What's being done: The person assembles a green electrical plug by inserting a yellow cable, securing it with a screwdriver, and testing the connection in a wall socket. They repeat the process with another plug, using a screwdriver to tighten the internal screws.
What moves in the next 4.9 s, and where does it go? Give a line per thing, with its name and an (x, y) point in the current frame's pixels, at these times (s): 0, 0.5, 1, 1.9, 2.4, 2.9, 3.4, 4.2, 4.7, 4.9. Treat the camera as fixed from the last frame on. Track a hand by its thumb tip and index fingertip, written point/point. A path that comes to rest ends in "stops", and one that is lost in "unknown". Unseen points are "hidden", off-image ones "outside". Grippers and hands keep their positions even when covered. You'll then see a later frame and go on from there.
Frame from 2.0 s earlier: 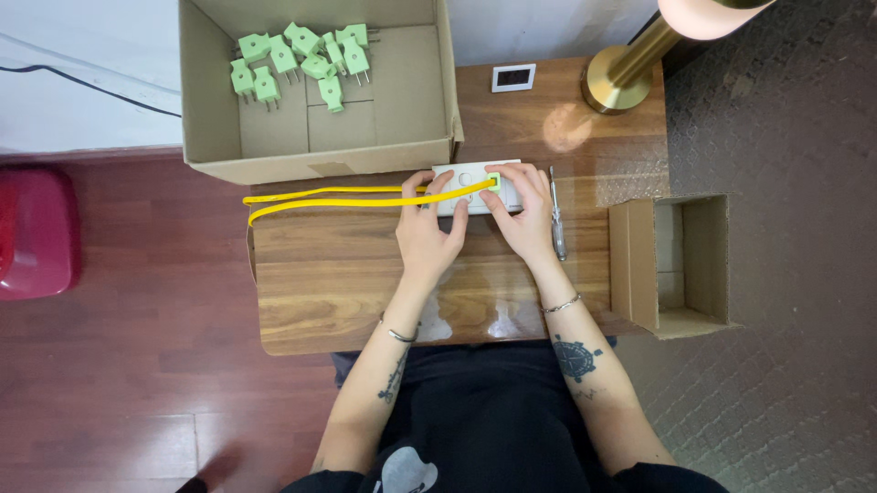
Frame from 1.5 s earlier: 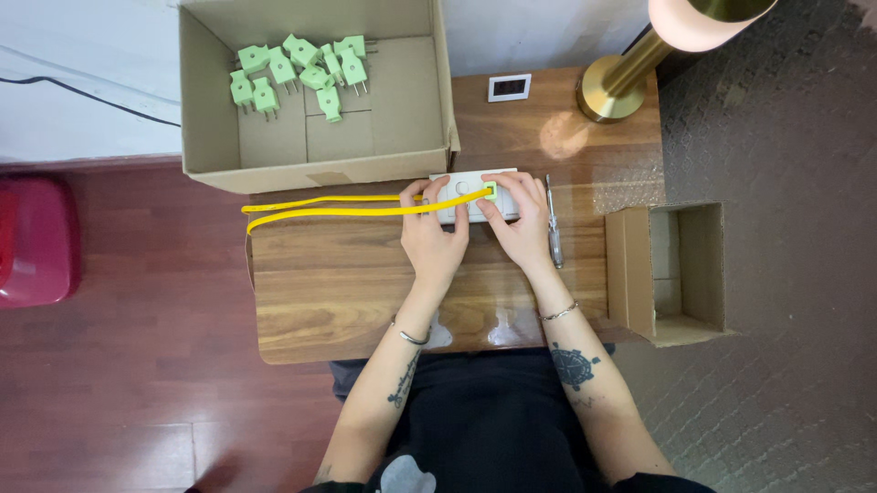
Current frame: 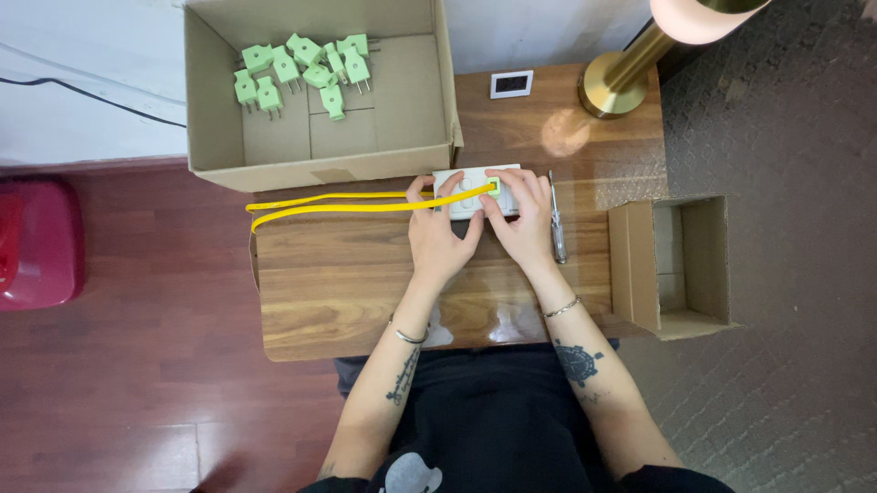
green electrical plug: (493, 186) (493, 188) (493, 187) (505, 193) (498, 226) (487, 250) (487, 246) stops
yellow cable: (338, 208) (339, 208) (339, 209) (343, 212) (345, 228) (338, 241) stops
clear-handled screwdriver: (556, 219) (556, 219) (556, 219) (556, 219) (556, 219) (556, 219) (556, 219) (554, 218) (572, 230) (546, 238)
left hand: (483, 213)/(462, 175) (483, 214)/(464, 174) (483, 213)/(465, 173) (481, 214)/(461, 174) (501, 254)/(490, 264) (485, 265)/(484, 259) (483, 258)/(485, 243) (486, 256)/(481, 238) stops
right hand: (481, 197)/(488, 173) (484, 199)/(490, 172) (484, 197)/(489, 176) (494, 202)/(501, 179) (490, 235)/(496, 210) (485, 260)/(484, 239) (511, 255)/(506, 244) (549, 229)/(569, 237) (556, 227)/(578, 223) (530, 239)/(545, 231)

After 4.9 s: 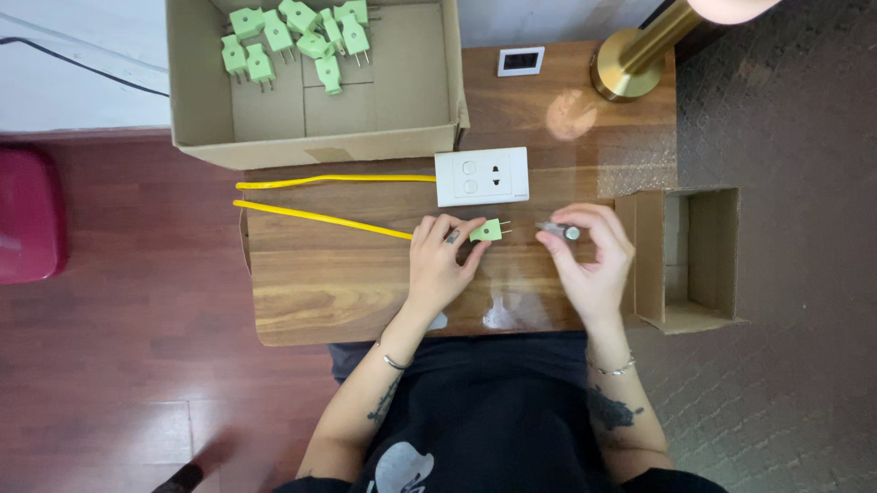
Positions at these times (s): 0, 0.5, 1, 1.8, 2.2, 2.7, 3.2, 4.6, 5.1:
clear-handled screwdriver: (558, 230) (517, 212) (508, 209) (494, 221) (505, 224) (498, 226) (500, 234) stops
right hand: (537, 228)/(553, 221) (497, 215)/(517, 206) (491, 213)/(507, 209) (486, 226)/(483, 226) (495, 235)/(500, 211) (501, 228)/(484, 218) (499, 234)/(492, 225) (486, 242)/(491, 227) (482, 248)/(497, 225)

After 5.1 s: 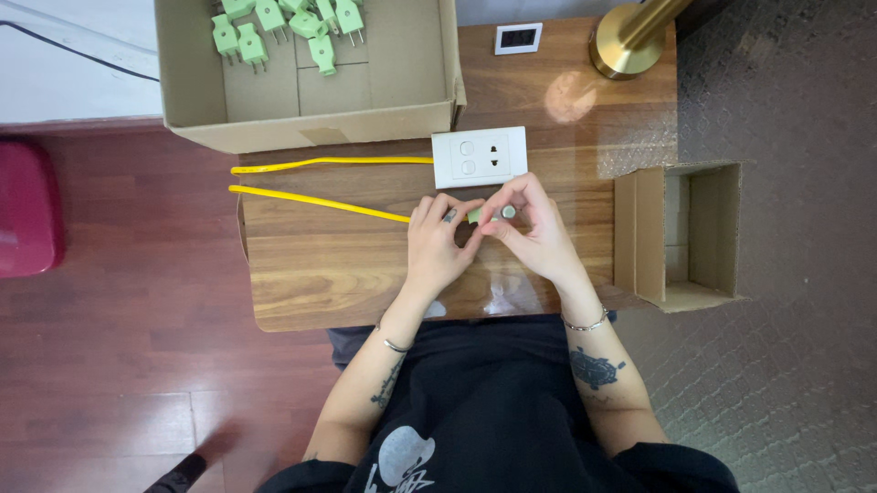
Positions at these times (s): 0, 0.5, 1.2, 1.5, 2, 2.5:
right hand: (480, 226)/(496, 203) (498, 210)/(477, 191) (500, 209)/(477, 190) (482, 226)/(498, 208) (502, 210)/(481, 193) (483, 225)/(503, 208)

